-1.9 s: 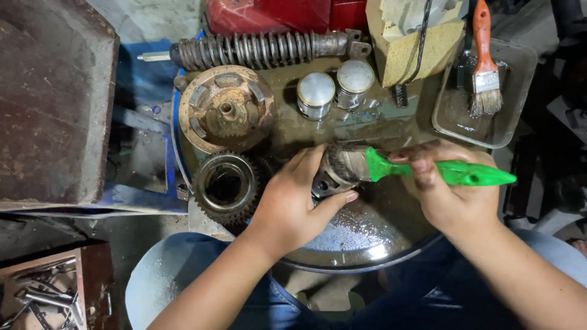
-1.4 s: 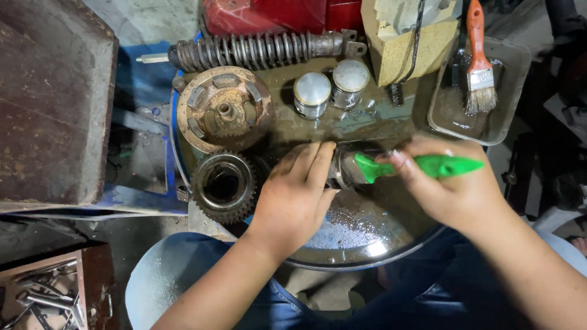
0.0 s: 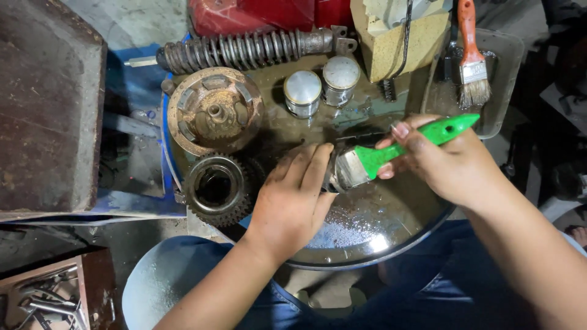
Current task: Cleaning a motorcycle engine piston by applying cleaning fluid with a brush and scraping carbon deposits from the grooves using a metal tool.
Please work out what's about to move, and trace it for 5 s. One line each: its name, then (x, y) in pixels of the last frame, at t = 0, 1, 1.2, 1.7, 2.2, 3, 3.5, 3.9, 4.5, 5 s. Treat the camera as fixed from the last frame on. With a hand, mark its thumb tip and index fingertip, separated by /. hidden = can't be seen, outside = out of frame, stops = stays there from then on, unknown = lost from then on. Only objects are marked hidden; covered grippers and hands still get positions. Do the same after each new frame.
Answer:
dirty metal piston: (333, 172) (325, 167) (327, 167) (314, 163) (317, 163) (318, 167) (328, 165) (327, 163) (334, 176) (334, 171)
green-handled paintbrush: (402, 148) (390, 171) (399, 156) (381, 140) (371, 175) (381, 146) (385, 158) (414, 137) (518, 80) (502, 79)
left hand: (333, 194)/(327, 148) (334, 183)/(312, 143) (327, 187)/(319, 143) (335, 177)/(305, 138) (332, 178)/(305, 139) (336, 181)/(304, 139) (326, 186)/(318, 142) (328, 182)/(318, 140) (331, 188)/(333, 147) (344, 190)/(330, 146)
right hand: (398, 130)/(382, 146) (381, 170)/(376, 172) (387, 141)/(377, 153) (398, 122)/(380, 136) (381, 164)/(378, 165) (405, 132)/(400, 143) (399, 145)/(389, 155) (437, 118)/(429, 121) (553, 37)/(538, 41) (518, 41)/(525, 51)

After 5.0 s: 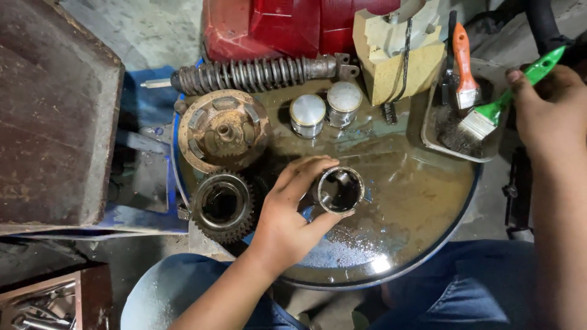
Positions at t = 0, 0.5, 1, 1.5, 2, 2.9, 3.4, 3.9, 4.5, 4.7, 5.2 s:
dirty metal piston: (338, 191) (337, 185) (334, 190) (335, 192) (335, 191) (319, 174) (331, 185) (330, 185) (333, 185) (330, 180) (327, 183)
green-handled paintbrush: (498, 106) (463, 95) stops
thin black wire brush: (406, 69) (406, 69) (405, 63) (408, 60) (401, 116) (430, 138) (373, 181) (355, 189) (366, 177) (387, 173) (356, 186)
left hand: (348, 209)/(334, 166) (350, 209)/(334, 162) (352, 216)/(332, 167) (352, 216)/(334, 165) (338, 212)/(327, 164) (318, 194)/(311, 152) (328, 206)/(325, 162) stops
right hand: (513, 70)/(520, 79) (482, 77)/(486, 65) (406, 68)/(418, 59) (413, 65)/(417, 64) (413, 114)/(411, 113) (499, 133)/(472, 135) (405, 183)/(384, 179) (389, 189)/(374, 186) (393, 165)/(380, 171) (407, 172)/(394, 172) (386, 182)/(372, 180)

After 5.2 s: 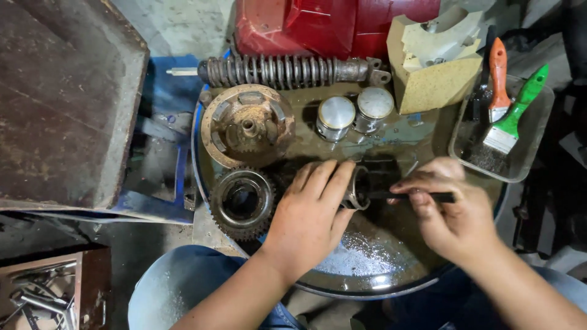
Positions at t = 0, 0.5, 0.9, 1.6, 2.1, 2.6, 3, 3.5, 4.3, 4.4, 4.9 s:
thin black wire brush: (394, 195) (441, 171) (423, 177) (439, 172) (409, 185) (411, 185) (428, 180) (435, 173) (418, 185) (404, 190) (436, 187)
right hand: (419, 193)/(402, 189) (459, 159)/(441, 170) (444, 168)/(431, 175) (456, 158)/(435, 172) (431, 175)/(417, 185) (437, 174)/(418, 180) (457, 163)/(443, 174) (460, 156)/(444, 176) (437, 174)/(424, 184) (425, 181)/(416, 189) (450, 180)/(445, 190)

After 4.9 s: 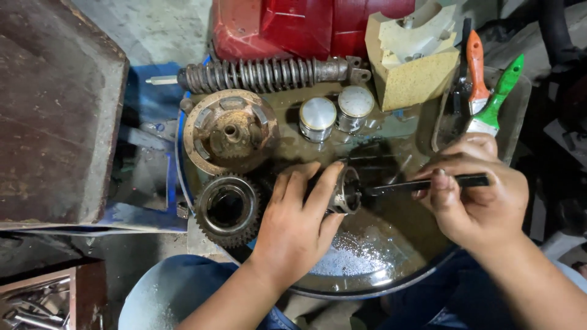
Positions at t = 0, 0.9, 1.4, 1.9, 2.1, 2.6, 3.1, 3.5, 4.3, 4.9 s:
thin black wire brush: (415, 185) (388, 188) (419, 173) (389, 182) (420, 171) (391, 184) (408, 174) (414, 174) (417, 176) (400, 179)
right hand: (428, 178)/(425, 187) (408, 175)/(396, 181) (435, 158)/(425, 173) (415, 165)/(402, 175) (442, 154)/(428, 167) (411, 169)/(398, 182) (430, 159)/(416, 174) (443, 157)/(427, 171) (439, 160)/(421, 174) (423, 168)/(418, 182)

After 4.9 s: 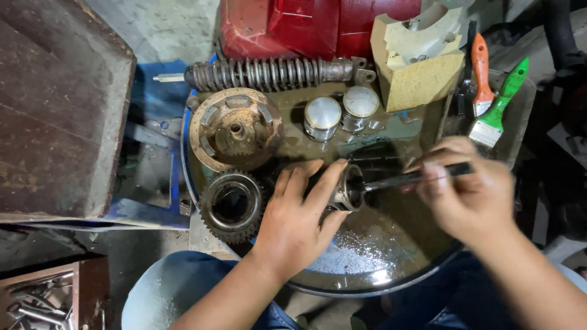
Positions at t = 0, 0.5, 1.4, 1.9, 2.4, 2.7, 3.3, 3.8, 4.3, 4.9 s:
dirty metal piston: (346, 188) (345, 187) (344, 195) (341, 196) (345, 196) (345, 192) (341, 187) (342, 189) (340, 196) (330, 194)
thin black wire brush: (405, 179) (404, 180) (396, 178) (391, 174) (396, 175) (397, 175) (402, 176) (405, 177) (400, 185) (403, 191)
left hand: (341, 209)/(340, 165) (341, 209)/(341, 165) (354, 213)/(344, 169) (355, 216)/(344, 169) (356, 217)/(347, 171) (361, 216)/(346, 168) (331, 186)/(332, 165) (335, 188)/(336, 164) (342, 195)/(337, 164) (345, 193)/(336, 186)
right hand: (427, 167)/(422, 182) (424, 169)/(421, 182) (407, 167)/(401, 178) (399, 162)/(388, 169) (389, 174)/(382, 194) (390, 177)/(389, 188) (391, 178)/(385, 182) (395, 183)/(390, 181) (391, 190)/(383, 186) (395, 189)/(390, 197)

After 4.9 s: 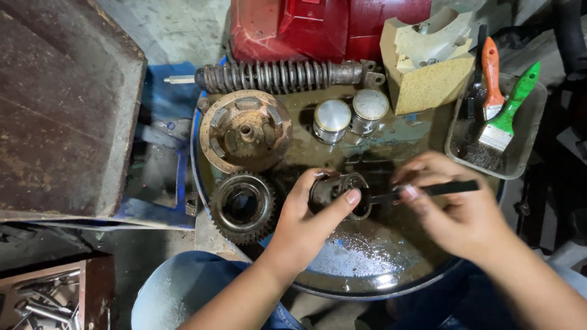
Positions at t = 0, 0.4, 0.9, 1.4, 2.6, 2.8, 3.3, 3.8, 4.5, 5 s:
dirty metal piston: (340, 195) (342, 196) (341, 196) (337, 191) (337, 189) (337, 189) (338, 191) (339, 174) (333, 189) (339, 200)
thin black wire brush: (415, 192) (425, 186) (398, 195) (411, 189) (399, 189) (413, 183) (402, 186) (403, 161) (399, 179) (393, 196)
left hand: (356, 194)/(347, 187) (363, 199)/(346, 187) (363, 198)/(340, 184) (359, 193)/(335, 180) (362, 194)/(336, 178) (362, 191)/(337, 178) (365, 193)/(339, 175) (360, 171)/(341, 163) (343, 188)/(332, 179) (355, 202)/(338, 185)
right hand: (406, 191)/(401, 199) (414, 184)/(407, 183) (393, 194)/(387, 192) (403, 190)/(396, 189) (394, 191)/(387, 190) (409, 182)/(399, 183) (397, 184)/(397, 193) (398, 158)/(398, 168) (390, 180)/(390, 177) (384, 198)/(381, 194)

